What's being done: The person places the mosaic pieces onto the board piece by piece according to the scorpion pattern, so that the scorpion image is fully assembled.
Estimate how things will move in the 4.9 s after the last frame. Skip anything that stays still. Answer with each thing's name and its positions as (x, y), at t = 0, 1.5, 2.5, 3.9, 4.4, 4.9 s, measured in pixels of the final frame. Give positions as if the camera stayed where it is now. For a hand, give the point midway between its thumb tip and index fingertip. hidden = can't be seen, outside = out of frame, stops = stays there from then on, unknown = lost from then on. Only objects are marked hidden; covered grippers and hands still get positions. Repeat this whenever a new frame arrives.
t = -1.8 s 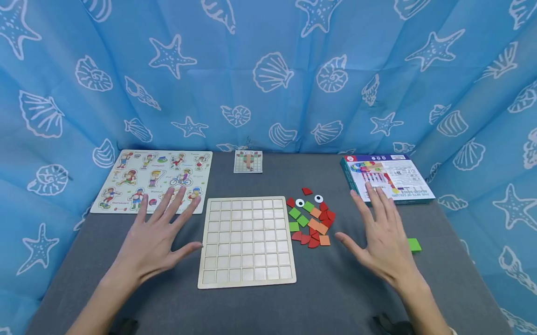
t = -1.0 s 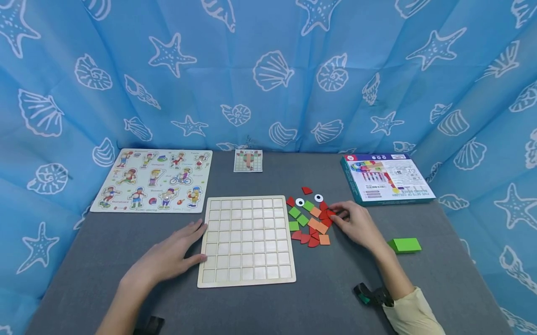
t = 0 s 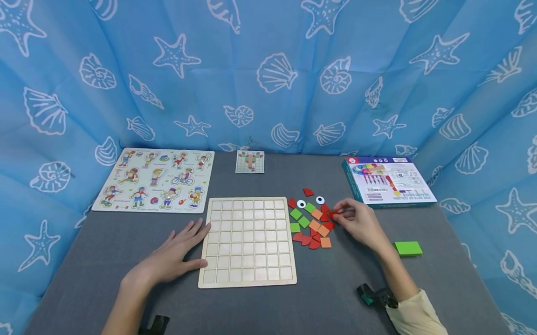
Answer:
red quarter-circle tile: (333, 213) (280, 214) stops
green square tile: (310, 207) hidden (309, 206) (273, 212) stops
right hand: (339, 213) (287, 211) (313, 207) (280, 213) (275, 216) (291, 204)

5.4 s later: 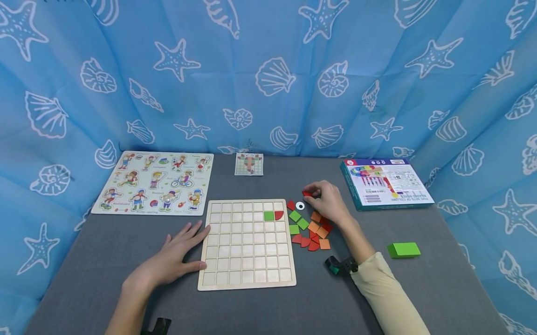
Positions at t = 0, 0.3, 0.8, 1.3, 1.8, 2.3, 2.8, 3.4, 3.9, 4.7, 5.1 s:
red quarter-circle tile: (306, 194) (306, 193) (296, 194) (272, 205) stops
round white eye tile: (319, 201) (319, 201) (319, 201) (319, 201) (319, 201) (319, 201) (319, 201) (318, 201) (293, 204) (258, 206) (257, 207)
right hand: (311, 194) (311, 195) (300, 197) (277, 206) (273, 208) (284, 202) (318, 198) (321, 201) (297, 203) (264, 204) (261, 206)

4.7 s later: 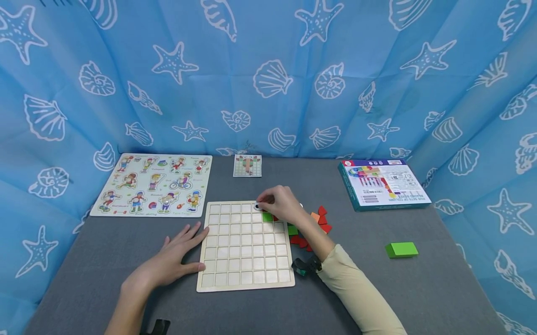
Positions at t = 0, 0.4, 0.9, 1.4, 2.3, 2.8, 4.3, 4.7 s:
red quarter-circle tile: (289, 206) (289, 206) (289, 206) (289, 206) (289, 204) (280, 204) (256, 218) (256, 218)
right hand: (262, 205) (259, 207) (272, 201) (299, 205) (292, 206) (283, 207) (293, 213) (315, 215)

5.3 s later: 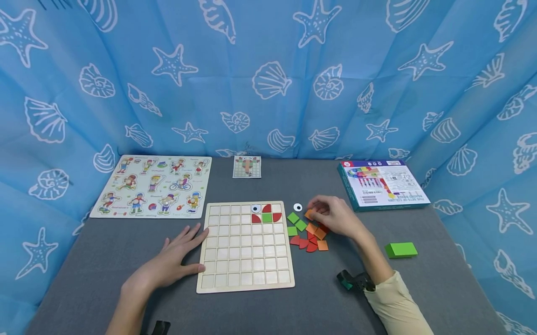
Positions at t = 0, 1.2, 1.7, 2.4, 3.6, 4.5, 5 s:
orange square tile: (310, 214) (247, 218) stops
red quarter-circle tile: (295, 241) (295, 241) (295, 241) (295, 241) (295, 241) (294, 241) (268, 222)
right hand: (314, 212) (252, 219) (251, 222) (284, 217) (313, 236) (301, 241) (276, 222)

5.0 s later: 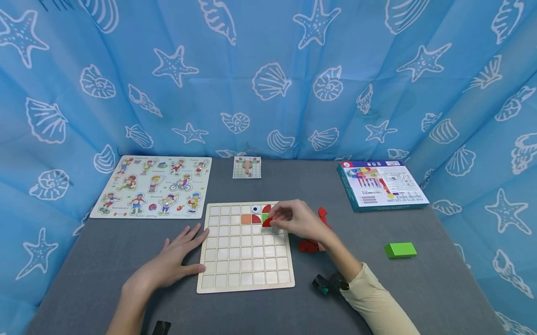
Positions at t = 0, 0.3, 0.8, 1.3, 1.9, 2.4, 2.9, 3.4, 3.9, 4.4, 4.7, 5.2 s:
red quarter-circle tile: (268, 222) (247, 219) (235, 220) stops
green square tile: (293, 217) (293, 217) (293, 217) (293, 217) (293, 218) (293, 218) (292, 219) (285, 218) (255, 218) (229, 219) (225, 218) (225, 221)
right hand: (276, 222) (255, 218) (241, 220) (245, 220) (290, 217) (296, 219) (296, 220) (290, 216) (262, 218) (235, 221) stops

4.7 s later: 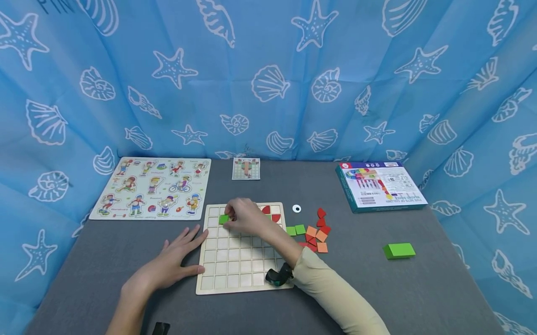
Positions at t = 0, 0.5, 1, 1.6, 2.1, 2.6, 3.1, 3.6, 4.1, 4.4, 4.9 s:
red quarter-circle tile: (321, 213) (321, 213) (321, 213) (321, 211) (318, 207) (298, 207) (267, 205) (240, 207) (230, 204) (228, 204) (225, 212)
right hand: (230, 221) (230, 223) (266, 223) (323, 211) (323, 210) (299, 210) (269, 207) (243, 206) (233, 203) (231, 204) (228, 207)

